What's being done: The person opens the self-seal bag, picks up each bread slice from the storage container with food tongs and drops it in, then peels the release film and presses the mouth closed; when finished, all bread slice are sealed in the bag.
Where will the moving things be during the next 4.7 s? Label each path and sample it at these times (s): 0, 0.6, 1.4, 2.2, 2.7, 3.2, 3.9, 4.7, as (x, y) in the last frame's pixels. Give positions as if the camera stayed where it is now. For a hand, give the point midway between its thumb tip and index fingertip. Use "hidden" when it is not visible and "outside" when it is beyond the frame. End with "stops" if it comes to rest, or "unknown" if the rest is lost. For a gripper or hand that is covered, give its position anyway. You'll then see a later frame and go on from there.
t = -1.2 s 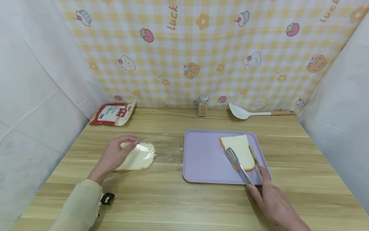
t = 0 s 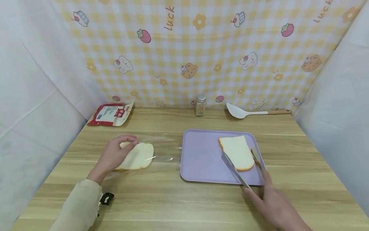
metal food tongs: (250, 176) (248, 175) (244, 172) (225, 167) (213, 170) (214, 172) (209, 173) (195, 169)
white bread slice: (237, 153) (235, 151) (229, 148) (202, 147) (188, 153) (189, 155) (181, 160) (166, 160)
right hand: (254, 178) (251, 179) (248, 178) (229, 175) (218, 178) (221, 180) (215, 179) (200, 170)

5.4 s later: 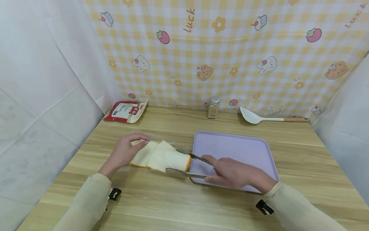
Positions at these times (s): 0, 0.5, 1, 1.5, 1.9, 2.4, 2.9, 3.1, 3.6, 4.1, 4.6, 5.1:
metal food tongs: (197, 167) (195, 166) (191, 166) (190, 166) (187, 164) (179, 163) (170, 160) (169, 159) stops
white bread slice: (169, 158) (167, 157) (162, 157) (160, 157) (159, 157) (152, 156) (148, 155) stops
right hand: (201, 170) (199, 167) (195, 168) (194, 168) (192, 166) (183, 164) (174, 160) (171, 158) (170, 155) stops

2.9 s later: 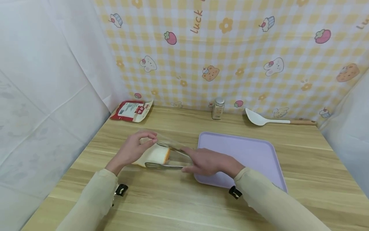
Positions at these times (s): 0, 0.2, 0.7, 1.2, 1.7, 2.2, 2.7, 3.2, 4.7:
metal food tongs: (175, 159) (174, 158) (173, 155) (172, 154) (172, 154) (173, 156) (178, 156) (188, 155) (258, 147)
right hand: (179, 160) (176, 158) (175, 155) (173, 153) (173, 154) (175, 154) (179, 155) (190, 155) (261, 151)

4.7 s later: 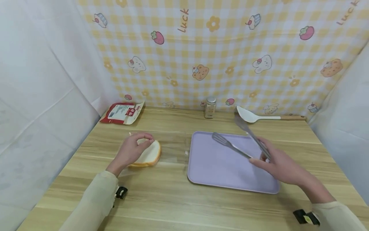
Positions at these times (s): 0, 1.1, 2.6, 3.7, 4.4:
metal food tongs: (249, 145) (301, 165) (301, 175) stops
white bread slice: (146, 153) (146, 153) (146, 153) (146, 152) (132, 149)
white bread slice: (144, 164) (144, 164) (144, 164) (146, 164) (136, 162)
clear self-seal plastic bag: (156, 151) (157, 150) (156, 151) (157, 150) (145, 143)
left hand: (150, 141) (152, 144) (160, 131) (161, 137) (146, 124)
right hand: (252, 148) (307, 165) (304, 173) (321, 167) (253, 160)

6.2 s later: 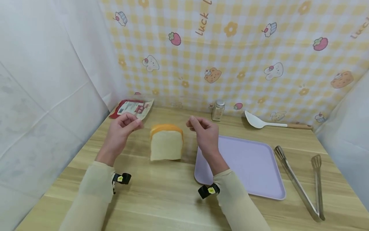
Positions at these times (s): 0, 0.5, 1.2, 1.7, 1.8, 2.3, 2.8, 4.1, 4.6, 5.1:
white bread slice: (166, 144) (168, 147) (169, 147) (169, 148) (169, 148) (169, 149) (167, 151) (166, 152) (166, 153) (170, 156)
white bread slice: (165, 128) (167, 130) (168, 130) (167, 131) (168, 131) (167, 131) (157, 136) hidden hidden (154, 155)
clear self-seal plastic bag: (165, 132) (167, 133) (169, 133) (169, 133) (169, 133) (168, 134) (165, 134) (164, 138) (165, 139) (165, 142)
left hand: (136, 122) (137, 114) (138, 109) (136, 107) (136, 107) (135, 108) (137, 108) (140, 115) (142, 117) (143, 117)
right hand: (187, 120) (188, 119) (190, 119) (191, 120) (192, 120) (194, 119) (159, 118) (137, 113) (142, 113) (147, 112)

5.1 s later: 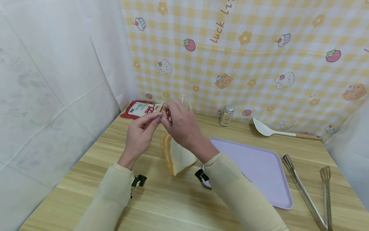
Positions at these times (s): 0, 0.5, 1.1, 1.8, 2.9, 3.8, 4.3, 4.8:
white bread slice: (182, 157) (182, 156) (179, 156) (180, 158) (178, 152) stops
white bread slice: (167, 154) (167, 154) (165, 154) (165, 156) (171, 136) stops
clear self-seal plastic bag: (178, 142) (177, 142) (175, 142) (176, 145) (176, 137) stops
thin clear release film strip: hidden hidden hidden (169, 111) (185, 103) (217, 100) (231, 101) (239, 103)
left hand: (157, 118) (159, 115) (156, 117) (158, 119) (153, 110) (149, 109) stops
right hand: (163, 113) (166, 110) (156, 115) (158, 116) (194, 96) (238, 93) (260, 94) (278, 94)

